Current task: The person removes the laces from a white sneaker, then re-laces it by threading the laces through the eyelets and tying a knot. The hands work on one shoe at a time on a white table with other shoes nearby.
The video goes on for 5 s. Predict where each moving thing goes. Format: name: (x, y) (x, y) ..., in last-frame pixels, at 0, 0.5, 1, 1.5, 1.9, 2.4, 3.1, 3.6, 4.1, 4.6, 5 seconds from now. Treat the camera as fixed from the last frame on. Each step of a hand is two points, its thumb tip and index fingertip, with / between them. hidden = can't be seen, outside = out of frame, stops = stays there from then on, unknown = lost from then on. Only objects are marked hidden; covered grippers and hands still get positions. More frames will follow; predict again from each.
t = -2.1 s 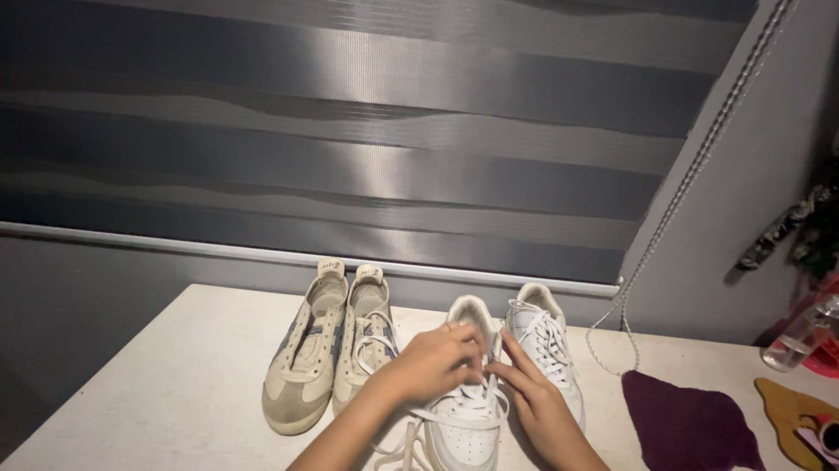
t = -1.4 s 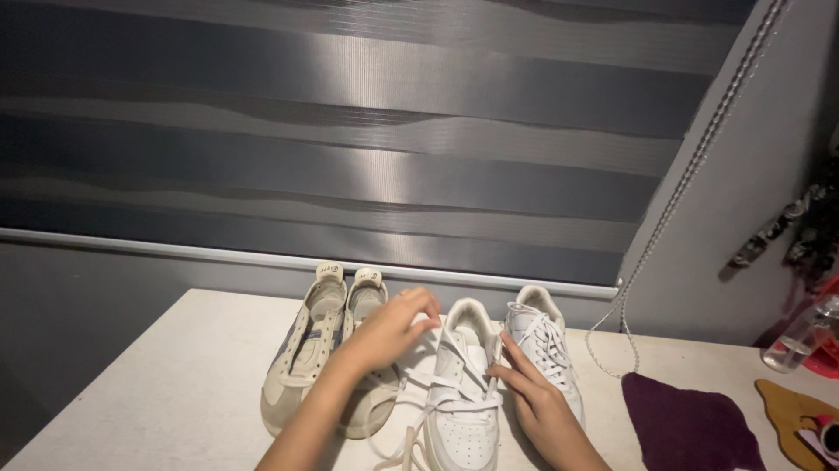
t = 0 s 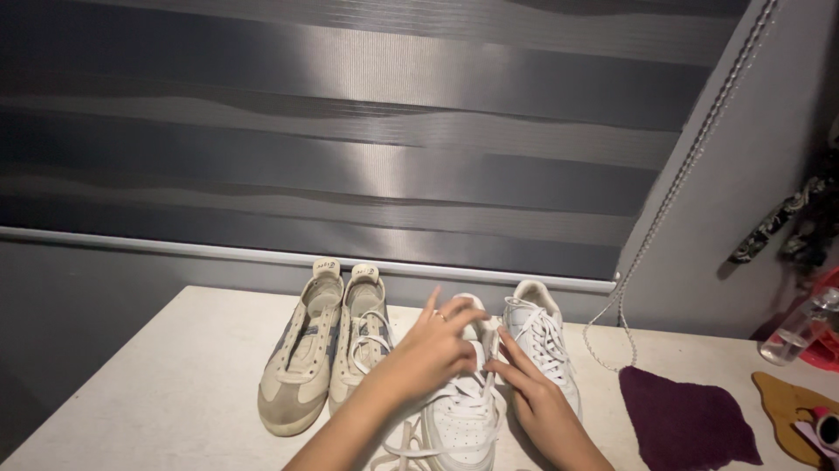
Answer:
white shoelace: (459, 398) (446, 379) (438, 376) (453, 401) (463, 381) (445, 373) (446, 377) (473, 397) (468, 391) stops
left hand: (476, 371)/(464, 371) (431, 326)/(428, 326) (388, 320)/(387, 319) (476, 386)/(474, 381) (470, 363)/(464, 364) (421, 319)/(419, 317) (444, 348)/(444, 334) (476, 390)/(478, 383) (470, 360)/(464, 355) (468, 353)/(461, 349) (467, 354)/(461, 346)

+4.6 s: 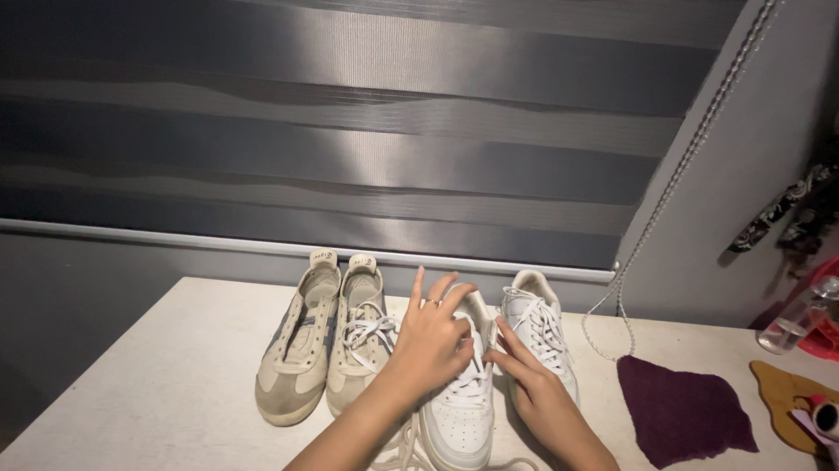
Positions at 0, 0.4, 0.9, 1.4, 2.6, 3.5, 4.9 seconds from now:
white shoelace: (468, 379) (469, 381) (470, 381) (451, 372) (476, 380) (475, 362) (493, 360)
left hand: (469, 342)/(462, 338) (468, 343)/(462, 335) (471, 339)/(465, 337) (442, 319)/(438, 319) (455, 381)/(451, 372) (415, 324)/(419, 322) (472, 355)/(476, 350)
right hand: (519, 383)/(489, 355) (518, 380)/(490, 359) (499, 374)/(495, 361) (502, 374)/(501, 363) (489, 374)/(485, 359) (550, 338)/(520, 363) (525, 362)/(515, 376)

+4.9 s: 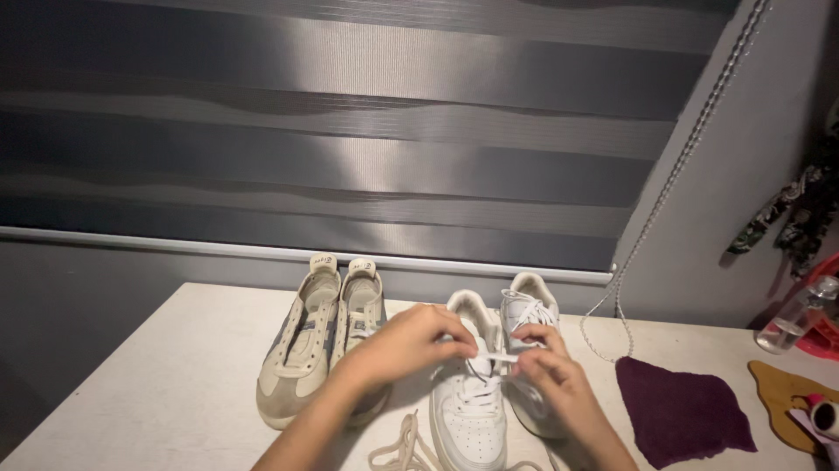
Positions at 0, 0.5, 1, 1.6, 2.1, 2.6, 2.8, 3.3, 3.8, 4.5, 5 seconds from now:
white shoelace: (490, 361) (493, 338) (499, 325) (487, 373) (486, 368) (492, 364) (490, 368) (474, 384) (462, 388) (464, 384) (470, 382)
left hand: (469, 356)/(473, 352) (439, 323)/(442, 322) (408, 306)/(412, 306) (435, 326)/(439, 325) (465, 362)/(472, 355) (456, 369)/(462, 362) (452, 376)/(465, 369) (449, 377)/(458, 370) (437, 383)/(451, 380) (436, 393)/(471, 353) (441, 399)/(460, 358)
right hand: (523, 363)/(512, 377) (556, 337)/(550, 361) (592, 331)/(578, 353) (575, 342)/(553, 346) (517, 363)/(507, 381) (545, 356)/(527, 363) (538, 352)/(530, 373) (492, 375)/(489, 369) (469, 389)/(464, 381) (468, 393)/(468, 384) (481, 388)/(481, 383)

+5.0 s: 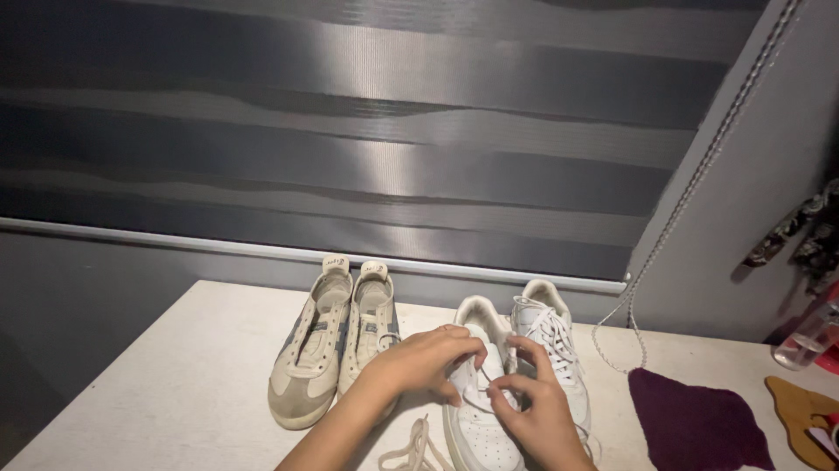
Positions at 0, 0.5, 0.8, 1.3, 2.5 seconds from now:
white shoelace: (481, 390) (485, 390) (489, 385) (501, 375) (483, 391)
left hand: (452, 406)/(472, 365) (459, 418)/(466, 363) (460, 419)/(466, 362) stops
right hand: (492, 396)/(492, 391) (499, 388)/(500, 381) (513, 378)/(509, 371) (541, 364)/(542, 353) (496, 381)/(498, 376)

